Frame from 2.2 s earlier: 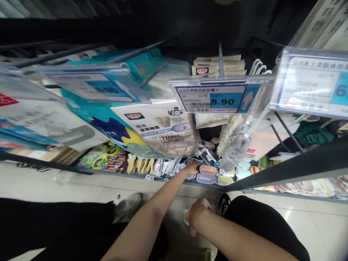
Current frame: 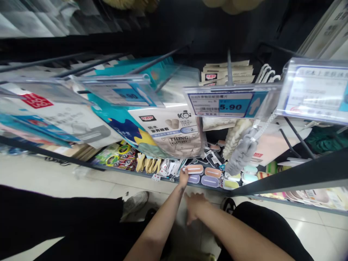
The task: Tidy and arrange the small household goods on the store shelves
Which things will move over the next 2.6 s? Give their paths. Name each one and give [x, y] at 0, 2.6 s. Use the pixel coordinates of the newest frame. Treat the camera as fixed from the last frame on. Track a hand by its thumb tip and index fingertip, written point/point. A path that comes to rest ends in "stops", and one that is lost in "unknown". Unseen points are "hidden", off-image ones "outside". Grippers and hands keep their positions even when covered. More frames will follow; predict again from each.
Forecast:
left hand: [187, 168]/[188, 167] [171, 163]/[166, 164]
right hand: [192, 219]/[186, 191] [188, 218]/[186, 199]

